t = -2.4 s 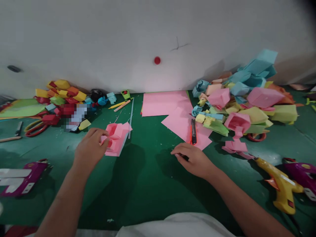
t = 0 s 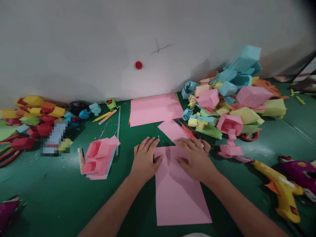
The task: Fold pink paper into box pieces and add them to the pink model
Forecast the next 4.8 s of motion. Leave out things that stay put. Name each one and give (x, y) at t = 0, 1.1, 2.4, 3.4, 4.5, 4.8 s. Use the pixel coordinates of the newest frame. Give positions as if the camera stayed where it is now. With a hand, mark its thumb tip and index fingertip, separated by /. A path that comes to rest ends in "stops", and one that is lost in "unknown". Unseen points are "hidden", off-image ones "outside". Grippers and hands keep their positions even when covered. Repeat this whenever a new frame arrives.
pink paper sheet: (179, 186) (179, 188) (164, 161) (168, 164) stops
left hand: (161, 155)/(162, 141) (149, 152)/(151, 147) (151, 153)/(155, 147) (149, 162)/(160, 152) (153, 167)/(162, 161) (151, 168)/(162, 162)
right hand: (179, 155)/(174, 143) (180, 151)/(175, 153) (191, 145)/(189, 145) (187, 157)/(173, 154) (191, 166)/(174, 162) (192, 165)/(174, 161)

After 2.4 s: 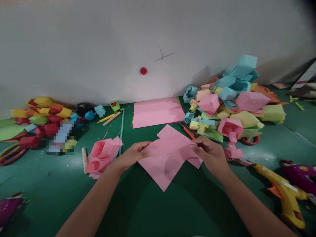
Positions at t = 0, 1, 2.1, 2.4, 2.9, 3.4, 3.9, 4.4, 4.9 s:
pink paper sheet: (167, 160) (170, 162) (170, 162) (170, 162) (169, 162) (168, 162) (168, 162) (160, 162) (160, 161)
left hand: (154, 153)/(157, 148) (152, 162)/(162, 152) (155, 168)/(164, 162) (153, 168)/(164, 163) (153, 169)/(164, 163) (153, 168)/(164, 163) (153, 169)/(164, 162) (151, 171)/(162, 165) (152, 171)/(163, 162)
right hand: (192, 145)/(191, 146) (189, 158)/(175, 154) (192, 168)/(176, 164) (193, 167)/(176, 162) (192, 168)/(176, 163) (192, 168)/(176, 164) (185, 173)/(174, 168) (166, 171)/(164, 167) (164, 172)/(161, 168)

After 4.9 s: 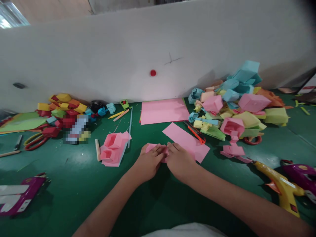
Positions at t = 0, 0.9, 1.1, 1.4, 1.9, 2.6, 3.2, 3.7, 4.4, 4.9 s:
pink paper sheet: (164, 153) (175, 156) (175, 156) (174, 156) (171, 155) (172, 155) (170, 159) (173, 167) (174, 159) (173, 162)
left hand: (157, 161)/(167, 154) (159, 159)/(168, 156) (159, 160)/(168, 157) (159, 159)/(165, 150) (152, 156)/(151, 140) (152, 157)/(161, 148) (151, 156)/(159, 145) (163, 165)/(167, 157) (167, 157)/(171, 156) (168, 167)/(172, 163)
right hand: (168, 163)/(165, 161) (196, 154)/(189, 148) (194, 155)/(189, 149) (195, 156)/(190, 148) (196, 156)/(190, 149) (194, 155)/(188, 150) (190, 157)/(183, 148) (184, 158)/(182, 160) (186, 161)/(176, 157) (191, 173)/(176, 162)

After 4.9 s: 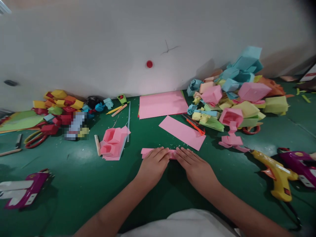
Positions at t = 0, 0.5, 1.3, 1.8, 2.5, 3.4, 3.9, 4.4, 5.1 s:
yellow glue gun: (276, 172) (276, 172) (276, 172) (276, 172) (276, 172) (277, 169) (275, 165) (276, 164) (284, 168)
left hand: (166, 159)/(170, 155) (165, 160)/(170, 156) (166, 165)/(171, 157) (167, 164)/(173, 155) (167, 164)/(174, 154) (167, 164)/(174, 154) (166, 164)/(174, 154) (165, 164)/(172, 154) (159, 167)/(160, 150)
right hand: (189, 164)/(174, 154) (189, 164)/(174, 155) (190, 166)/(174, 156) (187, 163)/(182, 151) (299, 199)/(286, 185) (288, 195)/(276, 179) (261, 179)/(261, 170) (253, 170)/(256, 160) (175, 171)/(177, 150)

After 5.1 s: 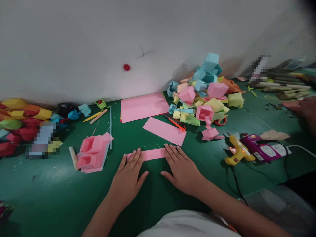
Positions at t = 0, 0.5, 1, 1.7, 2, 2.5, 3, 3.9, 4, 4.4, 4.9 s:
pink paper sheet: (152, 155) (156, 157) (140, 156) stops
large pink paper box: (204, 113) (204, 113) (204, 113) (202, 111) (207, 113) (204, 116) (202, 118) (201, 119) (201, 119) (201, 116) (202, 119)
bunch of folded pink paper pieces: (210, 134) (210, 134) (209, 132) (207, 129) (208, 124) (206, 124) (206, 127) stops
left hand: (146, 171)/(146, 153) (137, 163)/(140, 153) (139, 155)/(140, 148) (191, 119)/(201, 102) (198, 119)/(205, 108) (194, 123)/(206, 110) (195, 127)/(208, 116) (195, 125)/(205, 116) (195, 127)/(203, 116) (198, 129)/(207, 116) (201, 131)/(206, 120)
right hand: (162, 172)/(163, 151) (182, 171)/(171, 161) (208, 135)/(216, 127) (209, 135)/(212, 124) (208, 131)/(214, 120) (208, 128)/(210, 119) (208, 130)/(210, 119) (207, 127)/(209, 122) (207, 127)/(209, 122) (204, 127)/(207, 120) (207, 132)/(208, 118)

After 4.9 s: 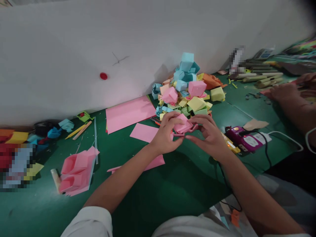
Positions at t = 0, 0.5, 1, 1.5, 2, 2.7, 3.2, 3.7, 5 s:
large pink paper box: (181, 124) (183, 127) (181, 129) (181, 132) (180, 132) (172, 128) (171, 128) (169, 127) (194, 61)
bunch of folded pink paper pieces: (188, 130) (191, 137) (190, 139) (189, 142) (191, 140) (183, 134) (181, 131) hidden hidden
left hand: (184, 135)/(185, 124) (179, 132)/(182, 115) (181, 139)/(182, 117) (186, 150)/(184, 123) (181, 143)/(184, 123) (175, 136)/(171, 118) (173, 135)/(170, 118) (173, 134)/(168, 117) (167, 135)/(168, 115)
right hand: (188, 135)/(188, 121) (186, 137)/(183, 117) (185, 138)/(179, 120) (187, 142)/(179, 122) (184, 139)/(183, 127) (184, 136)/(184, 135) (183, 128)/(185, 131) (182, 127)/(183, 131) (193, 66)/(201, 47)

